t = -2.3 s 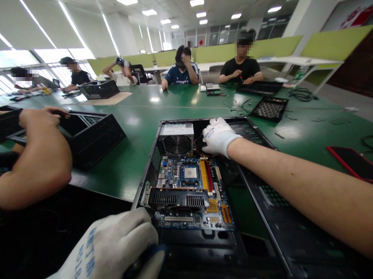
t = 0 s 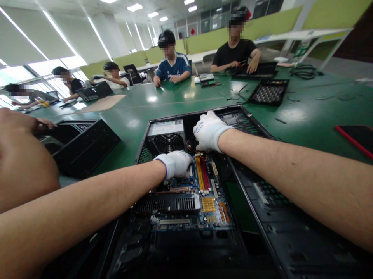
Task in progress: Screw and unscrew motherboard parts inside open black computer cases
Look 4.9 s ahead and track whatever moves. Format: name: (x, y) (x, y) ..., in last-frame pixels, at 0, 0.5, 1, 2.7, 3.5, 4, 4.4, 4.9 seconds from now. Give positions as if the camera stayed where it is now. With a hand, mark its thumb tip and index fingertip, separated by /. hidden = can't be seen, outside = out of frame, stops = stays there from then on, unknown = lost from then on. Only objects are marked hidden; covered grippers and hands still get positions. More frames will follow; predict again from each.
large black computer case with blue motherboard: (205, 198) (205, 198) (205, 198) (175, 169) (93, 144) stops
small black CPU cooler fan: (194, 143) (193, 142) (190, 142) (120, 162) hidden hidden hidden hidden
left hand: (189, 177)/(190, 168) (188, 179)/(189, 168) (197, 173)/(192, 168) (87, 233)/(107, 218) (159, 189)/(167, 187) (203, 154)/(205, 153) stops
right hand: (195, 148)/(199, 136) (196, 148)/(200, 138) (190, 149)/(199, 135) (209, 137)/(216, 152) (185, 152)/(185, 149) (216, 145)/(211, 146) (213, 147)/(211, 145) (212, 148)/(211, 145)

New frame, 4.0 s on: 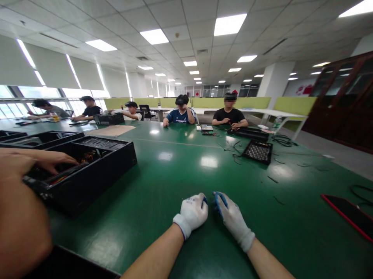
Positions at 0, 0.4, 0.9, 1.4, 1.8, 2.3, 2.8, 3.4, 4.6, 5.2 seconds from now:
right hand: (218, 196)/(213, 195) (215, 196)/(212, 194) (214, 198)/(213, 193) (213, 199)/(212, 194) stops

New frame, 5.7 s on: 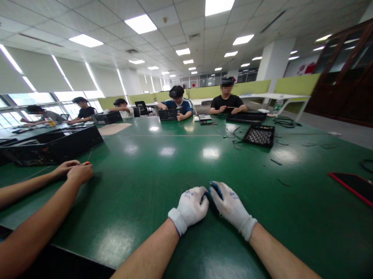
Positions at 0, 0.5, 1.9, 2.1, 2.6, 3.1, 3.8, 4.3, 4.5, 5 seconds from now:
black computer case with green motherboard: (168, 115) (168, 115) (168, 115) (168, 115) (168, 115) (168, 115) (186, 141) (190, 164) (179, 188) (161, 232)
left hand: (205, 196)/(208, 195) (205, 197)/(208, 196) (205, 197)/(208, 196) (205, 197)/(208, 196) (205, 196)/(207, 196) (204, 191)/(204, 190) (180, 145)/(177, 141) (172, 177)/(173, 170) (164, 210)/(169, 195) outside/(163, 265)
right hand: (211, 189)/(210, 184) (214, 187)/(213, 181) (214, 191)/(211, 189) (212, 191)/(212, 191) (213, 190)/(211, 190) (213, 189)/(212, 190) (214, 187)/(213, 188) (232, 174)/(230, 175) (241, 175)/(236, 170) (228, 254)/outside

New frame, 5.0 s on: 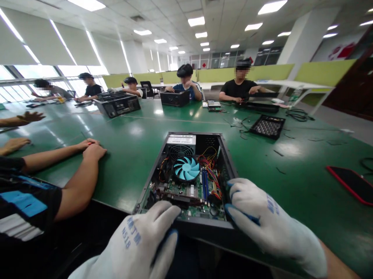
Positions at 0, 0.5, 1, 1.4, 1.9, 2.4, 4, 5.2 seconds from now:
black computer case with green motherboard: (188, 186) (187, 204) (202, 203) (202, 203) (202, 203) (202, 203) (202, 203) (195, 201)
CPU cooler with turquoise fan: (186, 168) (186, 168) (187, 180) (194, 176) (209, 162) (212, 162) (214, 164) (214, 160)
left hand: (172, 232)/(183, 210) (163, 257)/(179, 232) (181, 228)/(184, 218) (181, 227)/(182, 216) (182, 226)/(183, 215) (185, 207)/(185, 199) (191, 188)/(194, 180) (203, 189)/(198, 180)
right hand: (229, 209)/(243, 226) (233, 247)/(248, 255) (198, 196)/(200, 187) (199, 194)/(202, 192) (209, 168)/(214, 166) (205, 167)/(214, 165) (208, 169)/(212, 164) (239, 179)/(232, 161)

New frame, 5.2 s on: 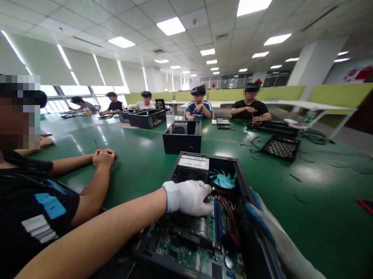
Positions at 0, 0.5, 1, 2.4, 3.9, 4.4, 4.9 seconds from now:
black computer case with green motherboard: (204, 221) (162, 191) (125, 171) (99, 156) stops
black computer case with dark motherboard: (182, 137) (182, 137) (182, 137) (189, 174) (213, 215) stops
black CPU cooler fan with yellow label: hidden hidden hidden (181, 155) (192, 193) (197, 189) (213, 182)
left hand: (213, 209)/(207, 199) (154, 238)/(176, 223) (163, 212)/(165, 204) (161, 210)/(161, 214) (188, 236)/(178, 244) stops

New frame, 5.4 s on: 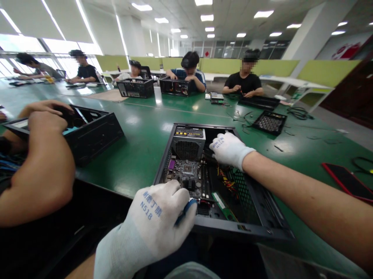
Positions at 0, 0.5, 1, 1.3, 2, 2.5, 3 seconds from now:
left hand: (191, 201)/(182, 210) (193, 201)/(183, 209) (197, 173)/(197, 165) (187, 176)/(193, 166) (189, 173)/(190, 167) stops

